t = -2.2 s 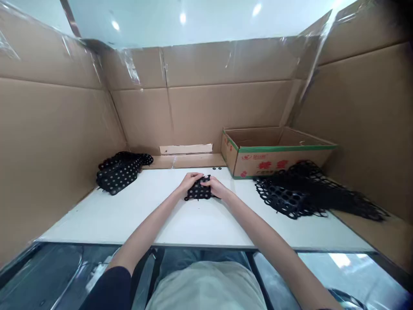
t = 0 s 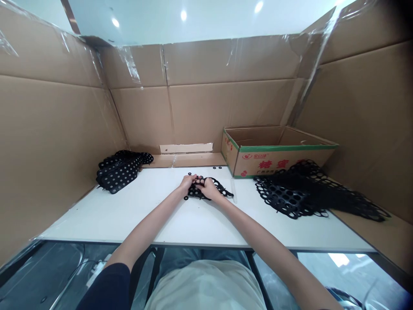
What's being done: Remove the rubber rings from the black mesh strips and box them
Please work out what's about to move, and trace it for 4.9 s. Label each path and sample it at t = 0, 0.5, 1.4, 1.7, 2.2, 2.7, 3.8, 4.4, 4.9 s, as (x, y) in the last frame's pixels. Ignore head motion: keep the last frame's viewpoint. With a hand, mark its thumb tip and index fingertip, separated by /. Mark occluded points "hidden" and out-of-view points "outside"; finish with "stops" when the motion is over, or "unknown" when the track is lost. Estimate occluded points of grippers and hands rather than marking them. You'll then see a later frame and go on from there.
left hand: (197, 175)/(199, 178) (200, 175)/(203, 176) (196, 173)/(198, 174) (197, 174)/(201, 174) (206, 179)/(210, 173) (199, 171)/(202, 178) (198, 172)/(200, 180) (201, 174)/(203, 176) (202, 173)/(204, 178)
right hand: (197, 186)/(193, 186) (201, 180)/(199, 179) (199, 182)/(197, 182) (202, 183)/(202, 179) (200, 184)/(201, 183) (199, 188)/(198, 192) (199, 185)/(198, 190) (202, 178)/(202, 178) (199, 181)/(200, 182)

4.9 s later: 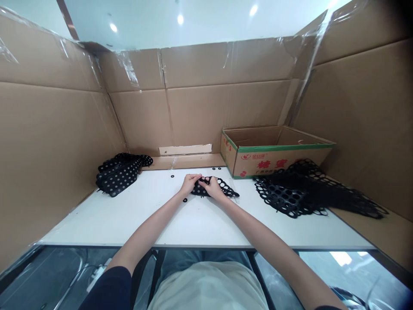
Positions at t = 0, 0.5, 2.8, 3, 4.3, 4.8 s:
right hand: (199, 182)/(199, 183) (196, 188)/(194, 191) (198, 187)/(198, 183) (199, 187)/(200, 182) (199, 184)/(202, 191) (199, 185)/(202, 187)

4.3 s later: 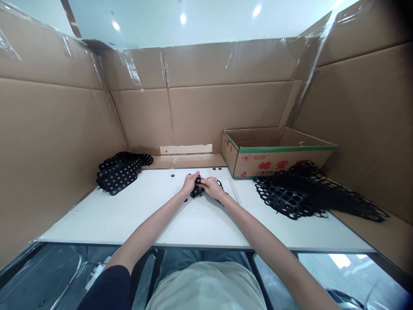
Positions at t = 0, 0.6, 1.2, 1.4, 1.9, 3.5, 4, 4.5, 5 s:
black rubber mesh strip: (201, 188) (205, 190) (204, 189) (204, 187) (204, 190) (204, 186) (209, 188) (211, 189) (209, 183)
right hand: (199, 184)/(202, 190) (200, 184)/(202, 186) (200, 187)/(202, 189) (199, 188)/(200, 191) (200, 187)/(200, 186) (200, 189)/(197, 192) (203, 181)/(202, 179) (202, 183)/(203, 181) (202, 183)/(204, 185)

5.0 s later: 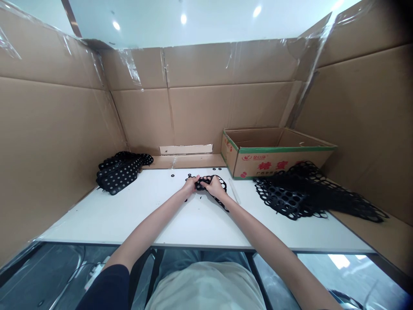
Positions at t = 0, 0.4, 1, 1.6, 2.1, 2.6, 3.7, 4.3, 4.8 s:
left hand: (200, 175)/(202, 180) (200, 176)/(202, 179) (199, 178)/(201, 177) (204, 180)/(206, 172) (204, 177)/(204, 173) (199, 171)/(201, 177) (196, 176)/(199, 172) (205, 178)/(207, 170) (205, 177)/(209, 170)
right hand: (202, 183)/(203, 185) (201, 183)/(205, 187) (202, 181)/(202, 180) (206, 181)/(206, 178) (202, 182)/(205, 178) (200, 183)/(198, 184) (204, 182)/(209, 178) (206, 178)/(205, 174) (204, 179)/(205, 175)

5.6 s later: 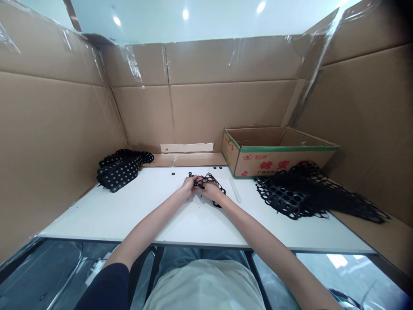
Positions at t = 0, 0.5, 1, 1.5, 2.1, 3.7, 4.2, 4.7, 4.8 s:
left hand: (197, 175)/(199, 178) (195, 173)/(197, 174) (204, 174)/(208, 172) (201, 172)/(206, 174) (198, 174)/(202, 177) (203, 172)/(201, 183) (203, 173)/(203, 183) (200, 173)/(203, 174) (202, 173)/(204, 172)
right hand: (197, 188)/(193, 187) (198, 182)/(200, 180) (201, 179)/(201, 176) (199, 178)/(199, 180) (198, 186)/(194, 188) (200, 184)/(198, 188) (199, 182)/(197, 183) (197, 181)/(197, 181) (197, 180)/(198, 179)

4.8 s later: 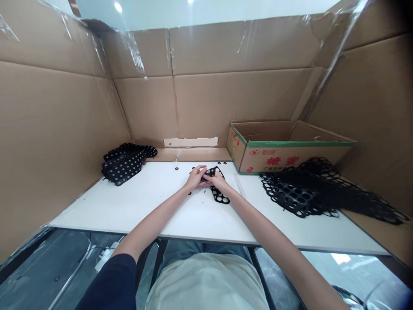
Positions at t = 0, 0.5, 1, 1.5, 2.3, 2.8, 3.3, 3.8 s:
left hand: (206, 168)/(208, 167) (212, 174)/(216, 171) (204, 164)/(207, 174) (204, 168)/(206, 170) (210, 173)/(214, 165) (208, 169)/(212, 165) stops
right hand: (201, 175)/(202, 174) (201, 179)/(197, 175) (203, 186)/(201, 190) (201, 174)/(202, 174) (209, 170)/(211, 169) stops

